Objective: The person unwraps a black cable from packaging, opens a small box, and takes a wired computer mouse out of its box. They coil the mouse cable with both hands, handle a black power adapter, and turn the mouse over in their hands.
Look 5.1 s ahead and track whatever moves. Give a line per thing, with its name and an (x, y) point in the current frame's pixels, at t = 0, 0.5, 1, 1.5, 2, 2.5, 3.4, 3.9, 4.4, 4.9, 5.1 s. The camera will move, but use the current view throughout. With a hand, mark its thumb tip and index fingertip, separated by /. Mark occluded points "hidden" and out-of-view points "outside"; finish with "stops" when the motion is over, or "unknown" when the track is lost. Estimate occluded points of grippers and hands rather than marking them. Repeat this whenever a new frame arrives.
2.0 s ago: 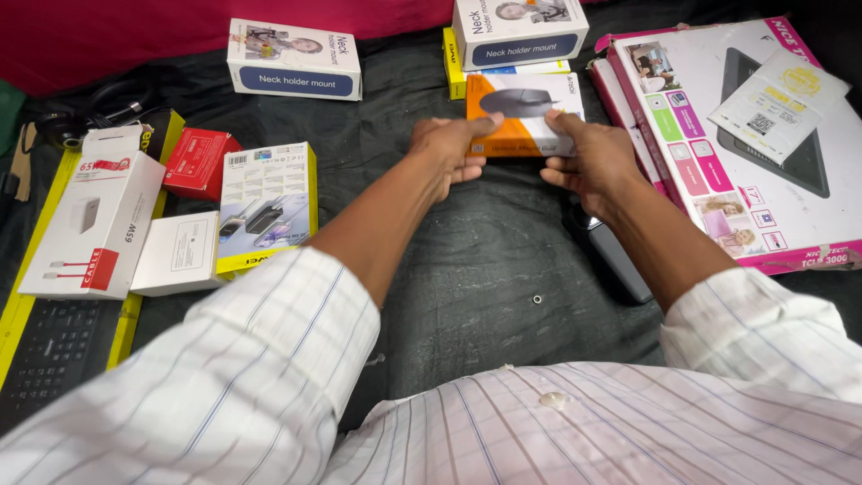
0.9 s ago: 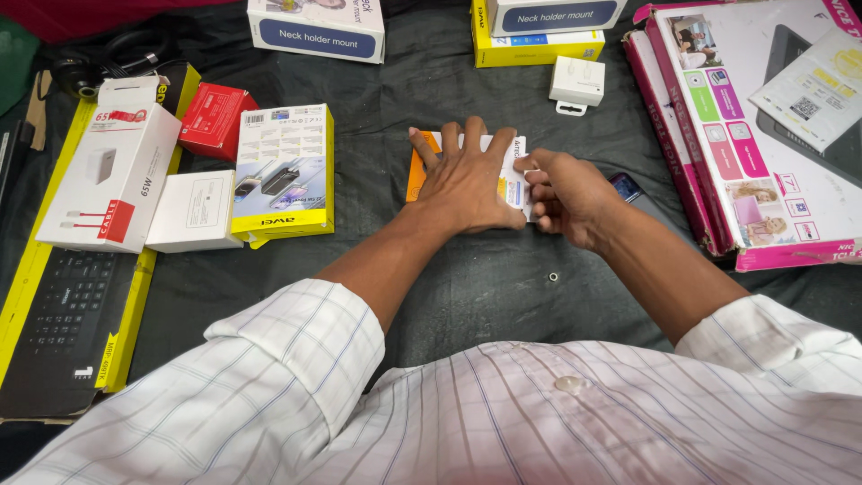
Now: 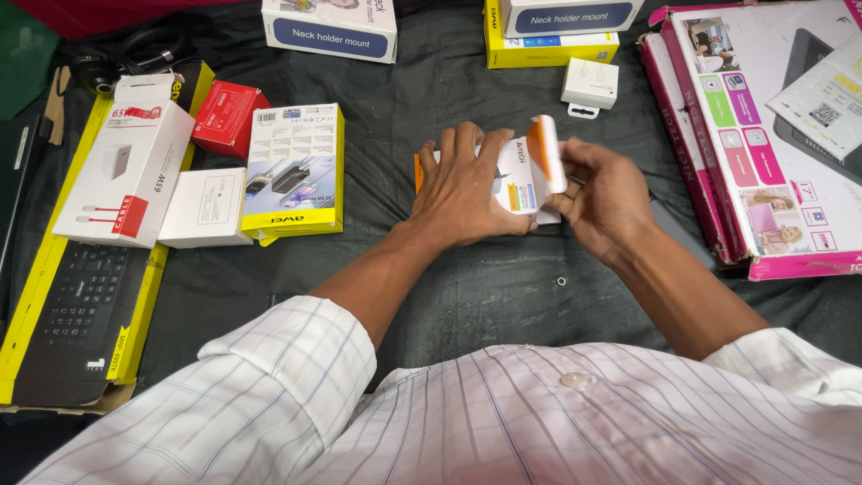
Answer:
orange and white mouse box: (485, 179) (490, 195) (477, 200) (466, 192) (458, 178) (462, 167) (392, 88) (433, 72) stops
black wired computer mouse: hidden hidden hidden hidden hidden hidden (504, 167) (506, 212) (485, 248) (471, 234) (479, 264)
left hand: (526, 238)/(504, 133) (523, 244)/(512, 146) (483, 264)/(451, 156) (471, 198)/(409, 130) (426, 163)/(387, 151) (428, 147)/(400, 157) (345, 100)/(377, 108) (507, 159)/(488, 157) (522, 185)/(514, 203) (464, 158)/(489, 174) (486, 148)/(503, 172)
right hand: (577, 149)/(553, 153) (527, 173)/(518, 185) (539, 164)/(518, 179) (537, 175)/(511, 186) (507, 187)/(487, 186) (528, 157)/(513, 149) (587, 164)/(578, 147) (599, 160)/(585, 142) (568, 139)/(551, 121) (585, 133)/(567, 133) (585, 151)/(543, 151)

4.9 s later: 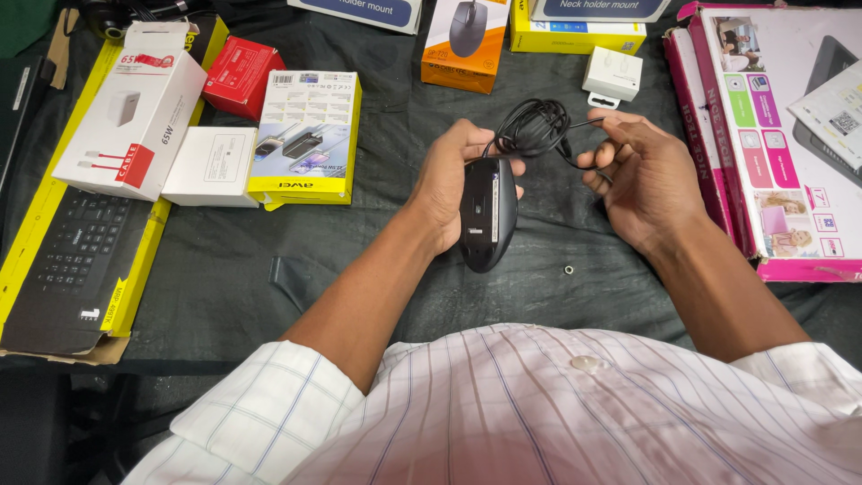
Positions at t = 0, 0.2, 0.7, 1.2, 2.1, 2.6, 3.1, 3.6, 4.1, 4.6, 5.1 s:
black wired computer mouse: (488, 213) (493, 244) (517, 268) (525, 271) (539, 247) (549, 251) (547, 249) (526, 228) (531, 228) (500, 215) (496, 211)
left hand: (488, 133)/(512, 152) (512, 124)/(526, 152) (528, 126)/(536, 140) (546, 117)/(554, 135) (426, 108)/(416, 95) (601, 208)/(553, 169) (473, 77)/(479, 86) (393, 9)/(411, 46) outside (429, 76)/(426, 25) (474, 51)/(499, 66)
right hand: (613, 118)/(595, 117) (613, 135)/(569, 132) (567, 145)/(563, 127) (557, 138)/(561, 136) (760, 101)/(754, 109) (665, 113)/(646, 125) (707, 126)/(716, 155) (668, 118)/(662, 117) (562, 102)/(549, 93) (695, 109)/(684, 99) (550, 132)/(513, 108)

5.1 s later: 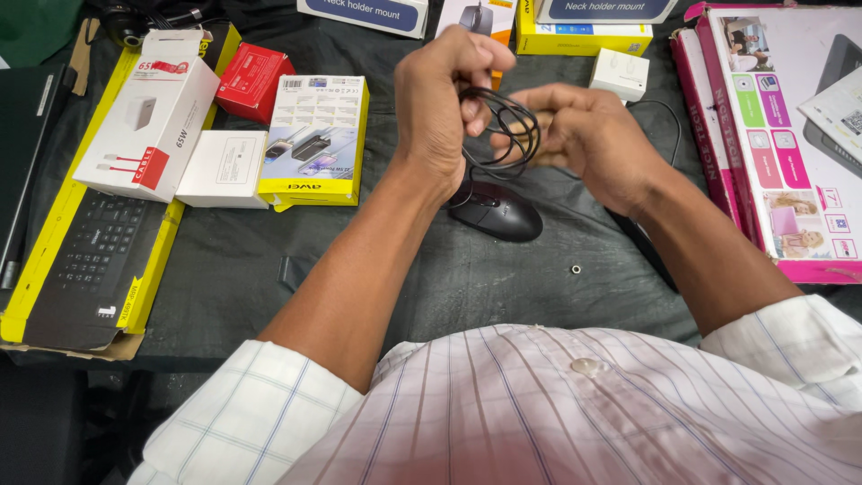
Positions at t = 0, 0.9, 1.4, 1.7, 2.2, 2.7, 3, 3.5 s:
black wired computer mouse: (497, 212) (564, 223) (575, 214) (570, 217) (579, 226) (539, 194) (486, 157) (494, 156)
left hand: (475, 52)/(499, 67) (396, 11)/outside (370, 29)/(365, 68) (412, 113)/(366, 27) (489, 99)/(476, 75) (455, 86)/(450, 105) (419, 61)/(423, 86) (486, 59)/(492, 63)
right hand: (552, 133)/(515, 109) (579, 77)/(586, 95) (716, 62)/(690, 90) (587, 115)/(582, 134) (522, 189)/(507, 183) (550, 202)/(540, 199) (591, 159)/(581, 151) (551, 141)/(547, 133)

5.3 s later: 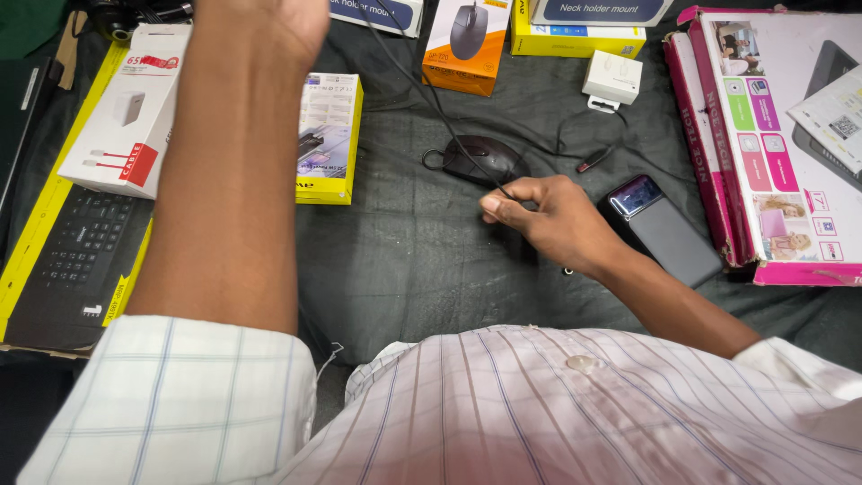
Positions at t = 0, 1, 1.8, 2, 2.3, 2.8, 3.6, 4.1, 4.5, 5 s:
black wired computer mouse: (485, 160) (486, 164) (511, 170) (504, 168) (483, 166) (509, 177) (501, 163) (483, 160) (476, 166) (452, 161)
left hand: outside (484, 117)/(454, 149) (484, 141)/(497, 144) (492, 142)/(501, 143) (492, 159)/(468, 124) (517, 149)/(509, 162) (522, 65)/(534, 106) outside/(398, 20) (219, 66)/(256, 83) (408, 110)/(403, 132)
right hand: (487, 204)/(487, 212) (774, 69)/(744, 90) (515, 146)/(513, 148) (513, 131)/(511, 148) (508, 149)/(487, 153) (543, 92)/(542, 81) (536, 74)/(516, 97) (528, 135)/(525, 161) (568, 148)/(562, 163) (472, 176)/(471, 137)

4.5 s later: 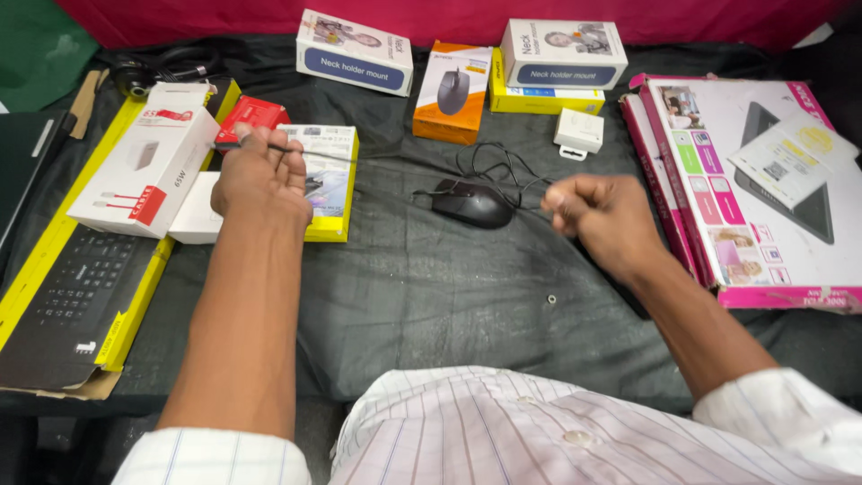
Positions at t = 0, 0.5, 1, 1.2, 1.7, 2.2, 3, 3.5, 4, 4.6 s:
black wired computer mouse: (473, 203) (454, 197) (468, 208) (479, 208) (482, 201) (461, 192) (479, 203) (456, 185) (479, 199) (490, 201)
left hand: (241, 106)/(273, 123) (416, 151)/(410, 171) (431, 114)/(443, 145) (364, 77)/(384, 105) (279, 119)/(294, 127) (476, 199)/(482, 203) (298, 99)/(303, 99) (480, 159)/(499, 179) (395, 120)/(409, 125) (469, 129)/(483, 140)
right hand: (555, 190)/(550, 203) (473, 211)/(472, 177) (474, 173)/(473, 194) (502, 172)/(504, 194) (573, 178)/(571, 194) (502, 211)/(502, 222) (573, 191)/(570, 214) (502, 169)/(502, 195) (498, 218)/(511, 242) (518, 182)/(510, 192)

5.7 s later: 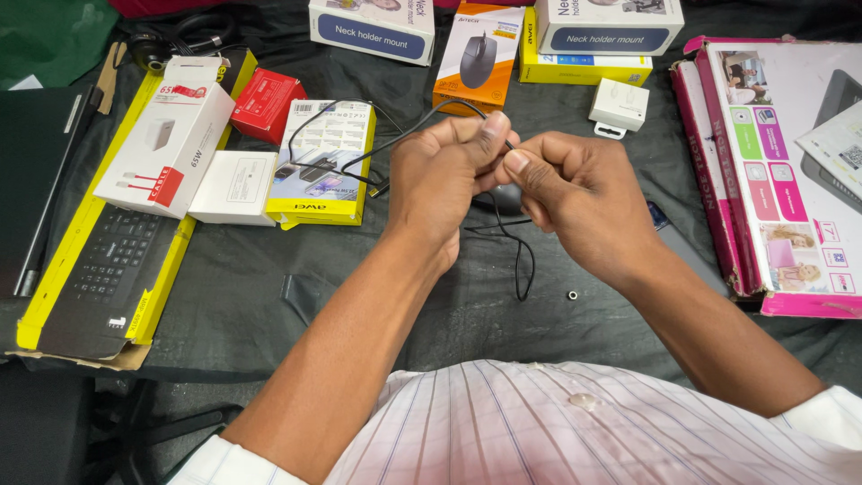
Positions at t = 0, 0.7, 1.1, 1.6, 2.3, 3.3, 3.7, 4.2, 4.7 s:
black wired computer mouse: (500, 197) (498, 197) hidden hidden (509, 219) (522, 209) (544, 197) (544, 210) (528, 220)
left hand: (496, 115)/(506, 137) (370, 86)/(381, 91) (470, 131)/(533, 158) (544, 111)/(557, 137) (316, 15)/(353, 46) (535, 178)/(517, 119) (422, 137)/(357, 77) (522, 137)/(528, 174) (505, 77)/(521, 110)
right hand: (509, 157)/(498, 187) (590, 172)/(583, 207) (585, 107)/(566, 129) (538, 148)/(525, 172) (534, 176)/(525, 198) (550, 114)/(539, 128) (657, 41)/(640, 72) (572, 113)/(566, 128) (525, 142)/(504, 161)

